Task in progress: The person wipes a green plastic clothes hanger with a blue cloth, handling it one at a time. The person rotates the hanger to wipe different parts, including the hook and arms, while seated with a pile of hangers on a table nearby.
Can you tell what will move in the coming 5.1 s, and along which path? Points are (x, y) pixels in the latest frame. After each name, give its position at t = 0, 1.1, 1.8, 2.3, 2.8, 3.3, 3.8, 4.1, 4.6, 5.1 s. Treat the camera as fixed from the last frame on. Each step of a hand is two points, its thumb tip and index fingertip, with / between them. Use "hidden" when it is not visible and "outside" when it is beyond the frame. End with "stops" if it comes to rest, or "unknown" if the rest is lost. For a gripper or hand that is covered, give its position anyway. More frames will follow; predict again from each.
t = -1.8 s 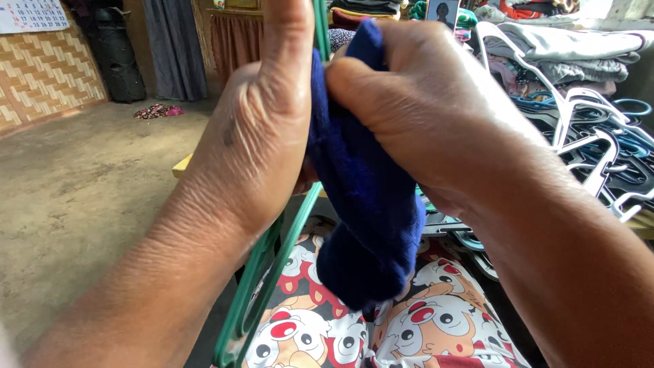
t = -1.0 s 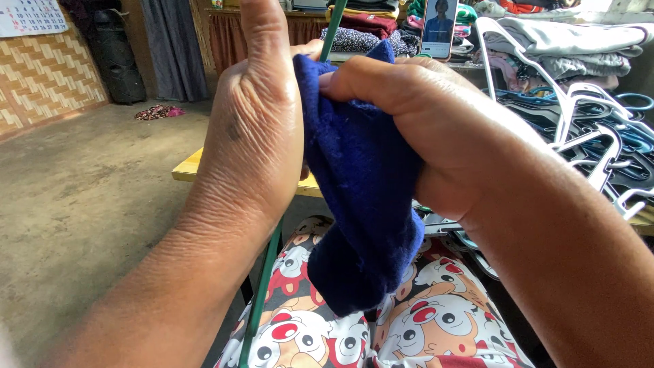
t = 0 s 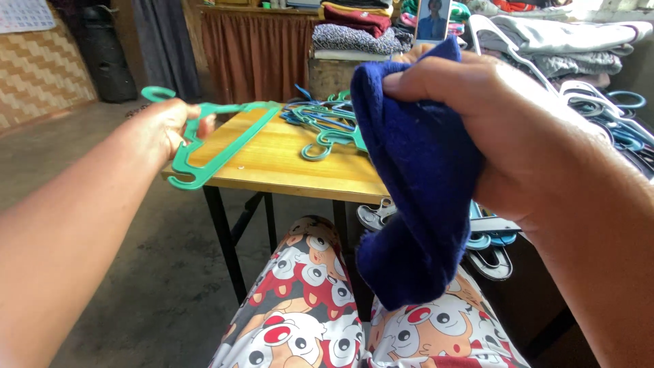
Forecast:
blue cloth: (417, 179) (573, 146) (554, 176) (503, 151) (351, 138) (383, 175) (380, 182) (388, 157) (390, 146) (343, 179)
green plastic hanger: (209, 133) (230, 139) stops
green plastic hanger: hidden (393, 142) (376, 121) (327, 65) (330, 148) (323, 174) (305, 170) (315, 155) (315, 151) (295, 126)
left hand: (199, 107)/(206, 114) (328, 120)/(322, 129) (359, 119)/(358, 130) (290, 32)/(307, 42) (284, 39)/(342, 72) (256, 76)/(326, 97) (239, 77)/(295, 100) (308, 95)/(334, 109) (265, 77)/(314, 85) (255, 35)/(332, 19)
right hand: (398, 81)/(387, 93) (572, 59)/(543, 78) (558, 99)/(549, 107) (511, 80)/(508, 87) (317, 170)/(338, 146) (370, 207)/(383, 183) (358, 182)/(371, 150) (374, 170)/(371, 146) (378, 145)/(380, 125) (343, 170)/(348, 150)

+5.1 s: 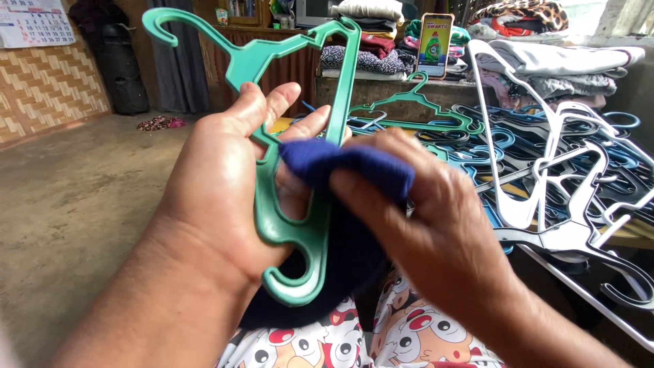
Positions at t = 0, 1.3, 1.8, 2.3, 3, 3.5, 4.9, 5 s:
blue cloth: (337, 189) (305, 231) (315, 238) (340, 244) (337, 235) (351, 224) (336, 238) (326, 238)
green plastic hanger: (296, 143) (226, 124) (231, 123) (276, 161) (319, 135) (320, 155) (321, 152) (318, 159)
left hand: (264, 66)/(329, 54) (214, 96)/(266, 116) (211, 93)/(248, 101) (241, 118)/(280, 123) (273, 129)/(328, 120) (279, 115)/(343, 112) (269, 145)/(324, 143) (272, 127)/(336, 122)
right hand: (337, 181)/(342, 164) (302, 259)/(296, 242) (314, 259)/(308, 243) (334, 237)/(333, 225) (317, 205)/(308, 189) (331, 171)/(325, 186) (325, 227)/(318, 217) (319, 250)/(321, 241)

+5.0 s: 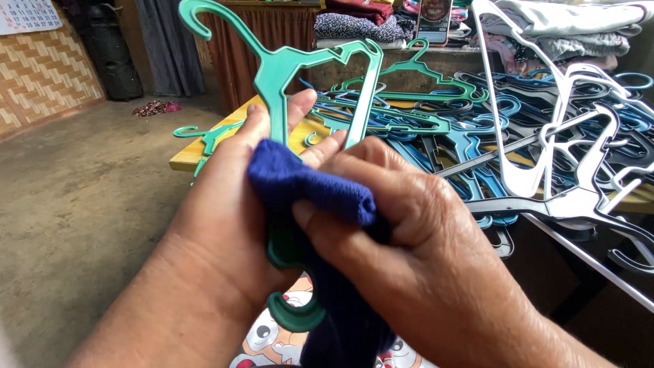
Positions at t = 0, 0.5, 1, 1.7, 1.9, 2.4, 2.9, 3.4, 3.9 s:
blue cloth: (317, 210) (363, 219) (354, 177) (368, 162) (386, 166) (414, 165) (376, 168) (366, 204) (377, 204)
green plastic hanger: (307, 128) (299, 163) (282, 166) (301, 152) (303, 171) (264, 158) (212, 140) (192, 114) (247, 85)
left hand: (255, 96)/(325, 88) (246, 87)/(300, 105) (255, 134)/(284, 114) (293, 137)/(317, 114) (265, 170)/(297, 143) (232, 144)/(292, 141) (299, 133)/(369, 149) (331, 143)/(363, 163) (302, 95)/(338, 132)
right hand: (309, 222)/(312, 213) (357, 187)/(360, 172) (389, 118)/(377, 131) (382, 114)/(367, 129) (405, 108)/(391, 118) (451, 90)/(442, 113) (412, 137)/(397, 150) (397, 165)/(374, 176) (402, 156)/(382, 174)

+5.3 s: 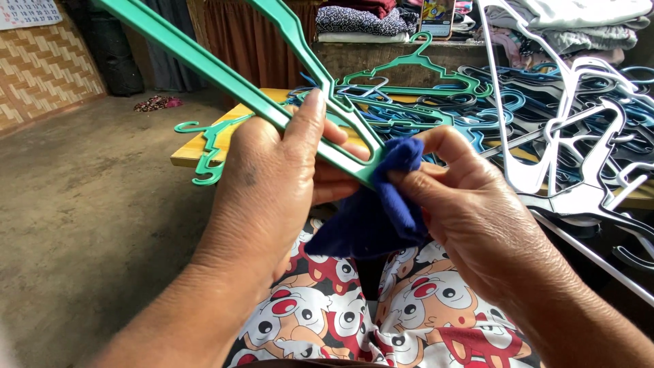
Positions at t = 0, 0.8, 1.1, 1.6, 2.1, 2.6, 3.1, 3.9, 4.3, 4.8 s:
blue cloth: (378, 204) (387, 243) (393, 252) (386, 263) (386, 254) (378, 239) (408, 184) (418, 230) (386, 231) (374, 258)
green plastic hanger: (261, 77) (292, 102) (288, 111) (300, 123) (303, 116) (305, 117) (273, 101) (291, 87) (303, 86) (331, 102)
left hand: (312, 98)/(346, 147) (340, 121)/(350, 173) (316, 120)/(337, 156) (317, 123)/(335, 154) (324, 136)/(333, 152) (328, 133)/(342, 147) (277, 92)/(302, 105) (294, 72)/(316, 84) (326, 89)/(327, 94) (345, 115)/(345, 120)
right hand: (403, 168)/(401, 167) (388, 187)/(383, 193) (368, 195)/(371, 202) (382, 209)/(375, 210) (366, 203)/(363, 216) (366, 194)/(364, 206) (467, 169)/(420, 156) (421, 159)/(390, 158) (372, 183)/(363, 187) (366, 222)/(362, 225)

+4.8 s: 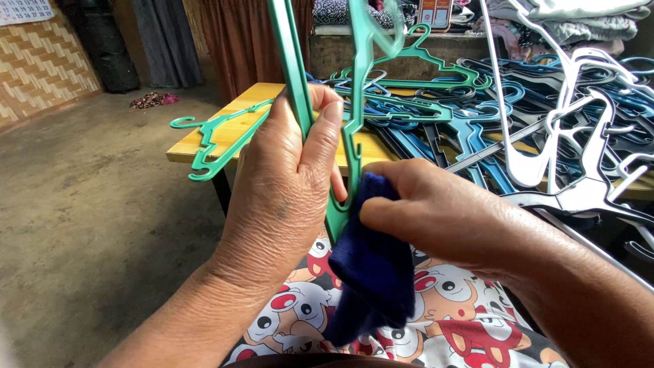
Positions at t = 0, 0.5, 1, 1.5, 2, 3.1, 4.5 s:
blue cloth: (373, 256) (373, 231) (369, 244) (365, 230) (373, 219) (390, 216) (396, 220)
green plastic hanger: (327, 97) (313, 115) (320, 129) (328, 119) (307, 127) (342, 147) (346, 155)
left hand: (341, 110)/(342, 116) (313, 119)/(331, 132) (319, 134)/(342, 146) (331, 131)/(342, 157) (299, 138)/(334, 163) (335, 159)/(355, 192) (330, 175)/(353, 210)
right hand: (365, 219)/(361, 222) (359, 170)/(361, 193) (352, 181)/(361, 203) (360, 171)/(368, 192) (393, 170)/(382, 175) (397, 139)/(403, 158) (398, 142)/(390, 156)

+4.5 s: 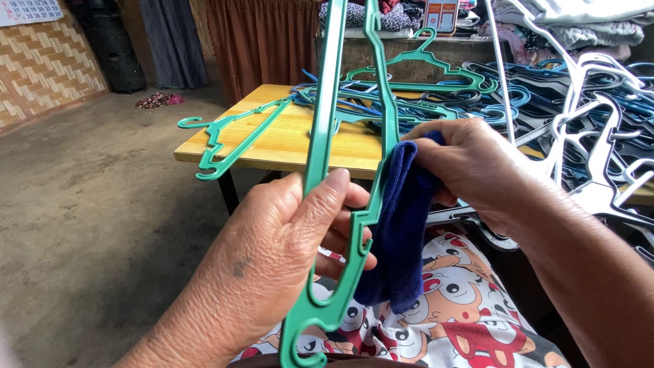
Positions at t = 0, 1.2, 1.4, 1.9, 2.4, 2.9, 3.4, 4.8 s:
blue cloth: (401, 220) (409, 203) (417, 203) (388, 207) (394, 217) (367, 229) (386, 240) (394, 261)
green plastic hanger: (353, 153) (364, 155) (352, 156) (319, 149) (289, 143) (243, 155) (239, 104) (407, 79)
left hand: (337, 173)/(358, 208) (356, 178)/(380, 206) (383, 177)/(406, 175) (309, 113)/(364, 107) (263, 98)/(339, 109) (353, 134)/(373, 129) (341, 139)/(368, 159) (377, 139)/(387, 168)
right hand: (403, 142)/(395, 157) (416, 132)/(408, 145) (411, 135)/(403, 142) (384, 117)/(379, 148) (399, 135)/(387, 150) (396, 143)/(375, 155) (377, 170)/(379, 168) (391, 186)/(385, 201)

